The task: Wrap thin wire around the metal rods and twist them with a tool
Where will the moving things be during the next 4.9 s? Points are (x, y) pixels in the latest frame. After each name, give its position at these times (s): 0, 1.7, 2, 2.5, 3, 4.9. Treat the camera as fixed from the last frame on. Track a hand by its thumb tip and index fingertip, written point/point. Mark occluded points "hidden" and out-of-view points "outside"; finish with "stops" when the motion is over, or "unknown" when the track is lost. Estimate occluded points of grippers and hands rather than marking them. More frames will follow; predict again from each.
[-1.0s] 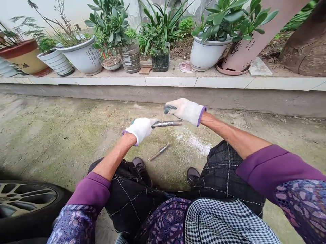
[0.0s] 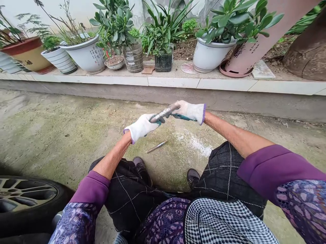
wire-wrapped metal rod: (159, 116) (160, 111) (150, 112) (163, 117) (122, 99) (62, 128)
left hand: (159, 124)/(161, 123) (161, 125)/(163, 122) (149, 120)/(150, 119) (161, 125)/(164, 123) (119, 91)/(128, 93) (60, 116)/(67, 121)
right hand: (169, 115)/(167, 117) (166, 115)/(166, 120) (160, 129)/(162, 133) (173, 114)/(171, 117) (164, 116)/(163, 120) (192, 91)/(192, 90)

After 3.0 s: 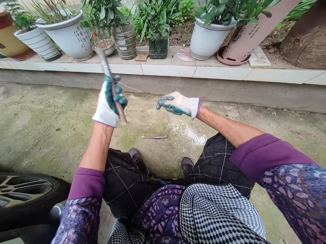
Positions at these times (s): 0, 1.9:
wire-wrapped metal rod: (112, 87) (44, 119)
left hand: (109, 78)/(119, 80) (41, 107)/(50, 112)
right hand: (159, 106)/(158, 110) (188, 80)/(188, 78)

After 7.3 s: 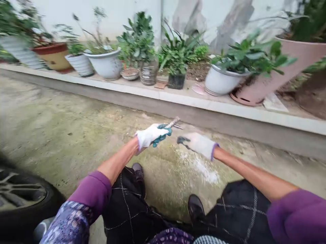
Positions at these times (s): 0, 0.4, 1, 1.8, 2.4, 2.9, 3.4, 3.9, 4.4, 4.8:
wire-wrapped metal rod: (163, 130) (163, 145) (166, 138) (162, 133) (165, 129) (174, 138) (166, 140) (162, 132) (165, 133) (171, 135)
left hand: (172, 133)/(171, 135) (169, 150)/(168, 148) (174, 142)/(170, 141) (169, 136)/(168, 133) (171, 134)/(171, 131) (180, 144)/(182, 137) (174, 145)/(175, 141) (170, 135)/(169, 131) (173, 137)/(172, 133) (177, 142)/(179, 137)
right hand: (182, 140)/(179, 143) (179, 146)/(180, 150) (178, 147)/(176, 146) (178, 140)/(175, 141) (180, 135)/(177, 138) (188, 132)/(185, 134) (186, 133)/(185, 136) (181, 139)/(179, 142) (182, 140)/(180, 142) (185, 133)/(183, 136)

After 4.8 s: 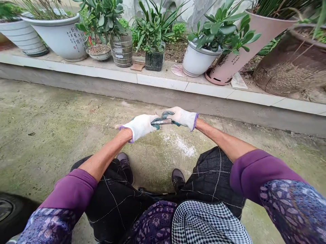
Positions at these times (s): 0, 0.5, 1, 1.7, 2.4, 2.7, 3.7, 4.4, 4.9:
wire-wrapped metal rod: (152, 123) (142, 123) (141, 119) (141, 120) (145, 121) (153, 124) hidden (149, 122) (152, 132)
left hand: (158, 128)/(160, 123) (152, 126)/(152, 124) (151, 122)/(148, 120) (149, 122)/(147, 122) (151, 125)/(151, 125) (156, 130)/(156, 130) unknown
right hand: (165, 118)/(164, 122) (164, 117)/(162, 120) (161, 123)/(162, 127) (160, 127)/(159, 131) (159, 128)/(158, 132) (165, 118)/(162, 121) (159, 124)/(159, 128) (159, 124)/(160, 127) (161, 126)/(162, 128)

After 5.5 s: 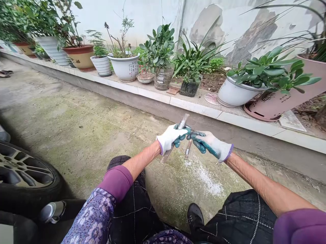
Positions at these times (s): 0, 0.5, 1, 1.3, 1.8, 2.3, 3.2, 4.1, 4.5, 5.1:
wire-wrapped metal rod: (175, 137) (172, 133) (185, 139) (186, 139) (186, 140) (185, 143) (178, 134) (175, 149) (179, 143) (181, 154)
left hand: (190, 132)/(190, 130) (184, 131)/(182, 130) (195, 145)/(198, 142) (194, 146)/(198, 141) (197, 146)/(195, 145) (198, 141)/(197, 140) (182, 139)/(180, 139) (174, 150)/(175, 150) (187, 151)/(183, 151) (184, 162)/(182, 161)
right hand: (192, 138)/(192, 140) (205, 137)/(200, 132) (187, 134)/(189, 140) (187, 136)/(188, 141) (192, 135)/(193, 136) (199, 132)/(194, 138) (196, 144)/(194, 148) (189, 148)/(190, 152) (188, 151)/(192, 155) (191, 150)/(192, 154)

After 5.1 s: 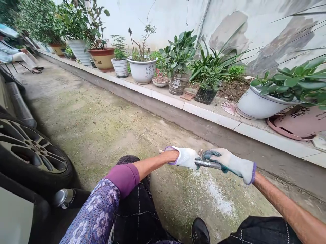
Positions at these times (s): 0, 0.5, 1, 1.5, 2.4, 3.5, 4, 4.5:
wire-wrapped metal rod: (193, 160) (188, 150) (192, 154) (197, 151) (186, 161) (198, 149) (197, 161) (189, 144)
left hand: (196, 169)/(193, 167) (191, 155)/(190, 156) (197, 162)/(193, 163) (205, 158)/(204, 156) (182, 163)/(183, 164) (195, 154)/(195, 155) (192, 165)/(190, 166) (188, 148)/(187, 149)

